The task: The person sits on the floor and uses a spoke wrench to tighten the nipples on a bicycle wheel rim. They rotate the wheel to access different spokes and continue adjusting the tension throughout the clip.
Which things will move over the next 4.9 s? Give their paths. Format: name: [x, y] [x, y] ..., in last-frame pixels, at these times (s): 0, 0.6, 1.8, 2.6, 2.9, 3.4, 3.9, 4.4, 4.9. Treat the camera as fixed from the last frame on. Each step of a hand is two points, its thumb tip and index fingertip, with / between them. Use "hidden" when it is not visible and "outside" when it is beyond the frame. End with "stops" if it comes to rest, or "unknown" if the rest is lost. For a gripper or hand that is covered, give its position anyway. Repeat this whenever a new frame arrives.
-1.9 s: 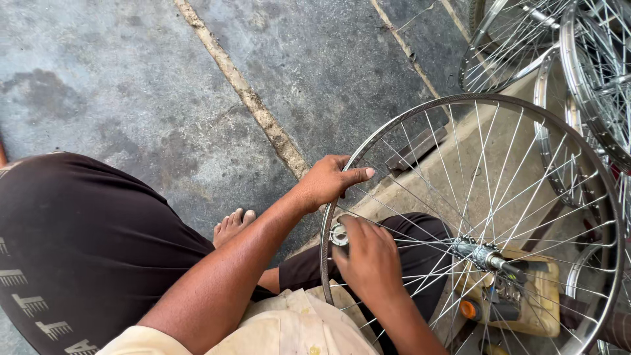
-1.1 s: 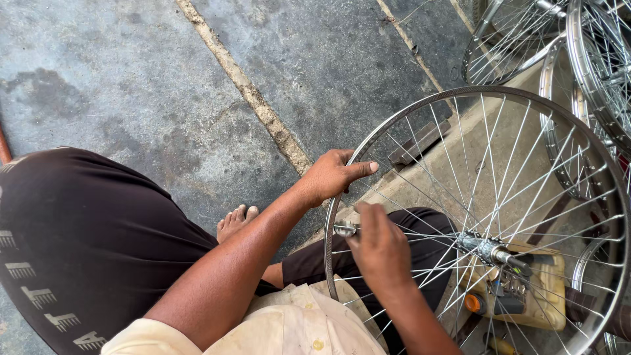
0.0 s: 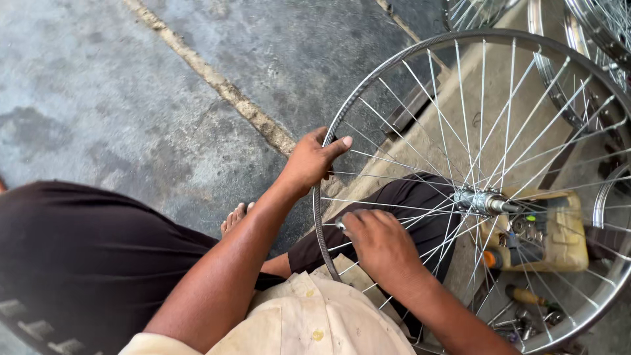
round metal spoke wrench: [341, 224] [330, 228] [330, 232] [326, 229] [332, 225] stops
left hand: [354, 140]/[341, 147] [351, 142]/[339, 149] [350, 143]/[339, 150] [352, 145]/[339, 153] [353, 145]/[340, 151] [354, 144]/[340, 150] [354, 143]/[342, 144] [356, 150]/[352, 135] [357, 149]/[352, 134]
right hand: [349, 232]/[351, 215] [332, 242]/[335, 208] [329, 242]/[336, 220] [329, 240]/[336, 219] [333, 241]/[342, 220] [334, 241]/[340, 213] [333, 241]/[339, 217] [337, 242]/[343, 217] [331, 241]/[341, 214]

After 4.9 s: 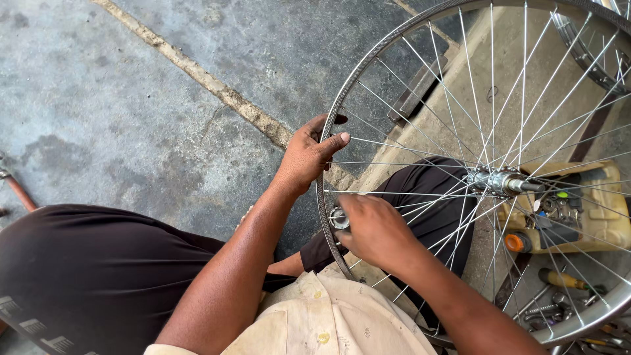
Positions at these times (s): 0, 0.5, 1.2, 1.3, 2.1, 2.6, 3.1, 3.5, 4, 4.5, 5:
chrome spoked bicycle wheel: [492, 181] [488, 183] [481, 175] [478, 177] [491, 180] [489, 180] [489, 176] [487, 178] [472, 174] [467, 169] [470, 177]
round metal spoke wrench: [338, 218] [340, 234] [335, 219] [333, 218] [343, 221] [349, 223] [338, 213] [329, 204] [323, 197] [324, 201] [326, 205]
left hand: [351, 137]/[345, 122] [339, 122]/[330, 131] [346, 130]/[331, 136] [346, 130]/[329, 137] [337, 116]/[332, 139] [330, 120]/[328, 144] [324, 120]/[327, 143] [313, 112]/[338, 134] [324, 116]/[332, 126] [314, 107]/[324, 119] [315, 107]/[329, 128]
right hand: [337, 234]/[344, 205] [343, 250]/[341, 231] [336, 213]/[338, 205] [337, 222]/[338, 209] [344, 217]/[342, 208] [345, 233]/[348, 208] [350, 203]/[345, 186] [336, 211]/[336, 193] [330, 215]/[333, 185] [323, 203]/[327, 180] [337, 212]/[337, 187]

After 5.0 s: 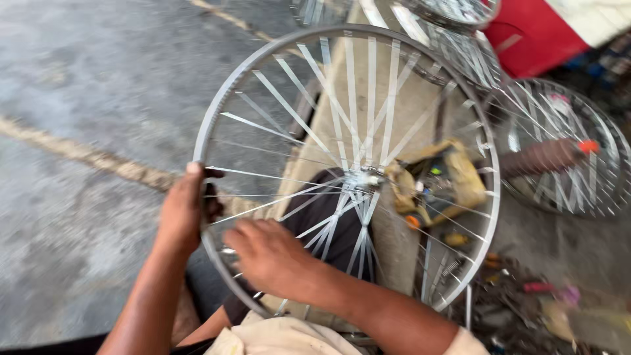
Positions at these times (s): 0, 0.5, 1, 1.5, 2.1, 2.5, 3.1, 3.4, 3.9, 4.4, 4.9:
chrome spoked bicycle wheel: [359, 181] [362, 187] [363, 181] [358, 187] [360, 188] [354, 184] [358, 185] [362, 186] [367, 189] [366, 146] [293, 97]
round metal spoke wrench: [228, 259] [231, 263] [234, 255] [232, 254] [244, 257] [244, 255] [245, 253] [245, 251] [320, 189] [397, 125] [344, 83]
left hand: [192, 166]/[220, 179] [180, 177]/[228, 186] [185, 173]/[234, 182] [188, 173]/[235, 182] [188, 171]/[234, 181] [185, 170]/[232, 178] [192, 172]/[234, 181] [193, 172]/[235, 180] [190, 186]/[234, 184] [226, 231]/[226, 227] outside/[194, 292]
right hand: [242, 262]/[233, 237] [242, 278]/[233, 253] [242, 275]/[234, 244] [236, 272]/[228, 243] [247, 264]/[239, 234] [237, 249]/[229, 239] [251, 247]/[248, 238] [254, 263]/[241, 237] [244, 241]/[243, 238] [401, 125]/[412, 119] [352, 60]/[346, 52]

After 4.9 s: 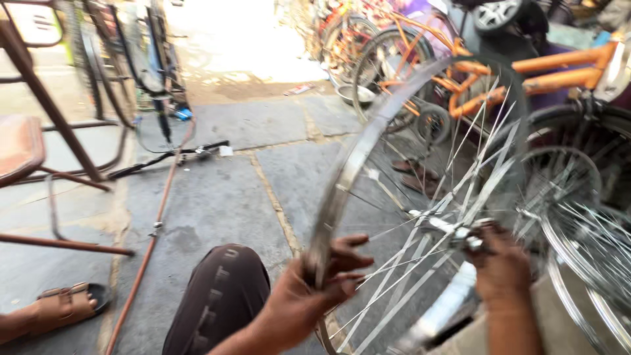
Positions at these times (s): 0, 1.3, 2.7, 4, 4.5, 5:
chrome spoked bicycle wheel: [434, 223] [294, 229] [283, 218] [274, 221] [287, 222] [296, 233]
round metal spoke wrench: [474, 242] [306, 210] [283, 213] [283, 223] [295, 229] [310, 213]
left hand: [350, 287]/[354, 259] [268, 240]/[267, 188] [255, 252]/[255, 200] [255, 267]/[261, 207] [262, 279]/[267, 222] [266, 279]/[280, 219]
right hand: [487, 230]/[485, 223] [300, 222]/[308, 212] [272, 215]/[291, 198] [278, 228]/[287, 215] [277, 229]/[282, 208] [308, 206]/[316, 206]

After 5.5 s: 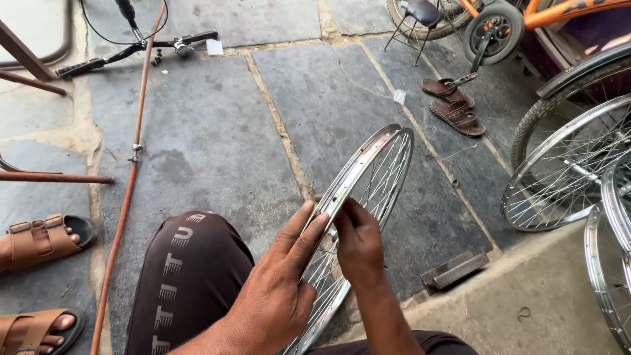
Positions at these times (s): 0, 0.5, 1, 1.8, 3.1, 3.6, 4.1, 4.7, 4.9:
chrome spoked bicycle wheel: [345, 239] [345, 243] [347, 239] [355, 247] [353, 242] [347, 241] [352, 244] [359, 236] [352, 243]
round metal spoke wrench: [351, 225] [343, 239] [342, 232] [365, 239] hidden [354, 243] [349, 251] [343, 262] [342, 254]
left hand: [294, 284]/[323, 215] [298, 290]/[320, 224] [297, 292]/[325, 228] [306, 306]/[321, 254] [310, 289]/[336, 232] [307, 290]/[333, 230] [308, 289]/[330, 217] [298, 310]/[320, 248] [302, 302]/[327, 236]
right hand: [334, 212]/[321, 203] [323, 221]/[340, 221] [325, 223]/[329, 213] [343, 232]/[351, 223] [341, 245]/[337, 219] [337, 232]/[361, 220] [339, 233]/[355, 223] [331, 250]/[338, 243] [339, 239]/[326, 233]

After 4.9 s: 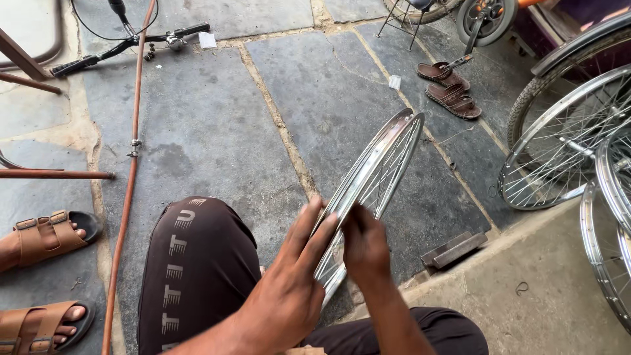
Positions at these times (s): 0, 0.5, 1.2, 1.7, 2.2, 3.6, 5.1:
round metal spoke wrench: [344, 235] [341, 218] hidden hidden hidden hidden hidden
left hand: [307, 280]/[330, 215] [308, 264]/[331, 206] [306, 268]/[331, 213] [306, 271]/[323, 214] [310, 268]/[323, 214] [321, 261]/[336, 203] [314, 279]/[338, 221]
right hand: [341, 221]/[328, 216] [328, 205]/[327, 194] [325, 212]/[321, 190] [329, 214]/[339, 208] [340, 216]/[339, 206] [344, 214]/[346, 201] [353, 214]/[345, 201]

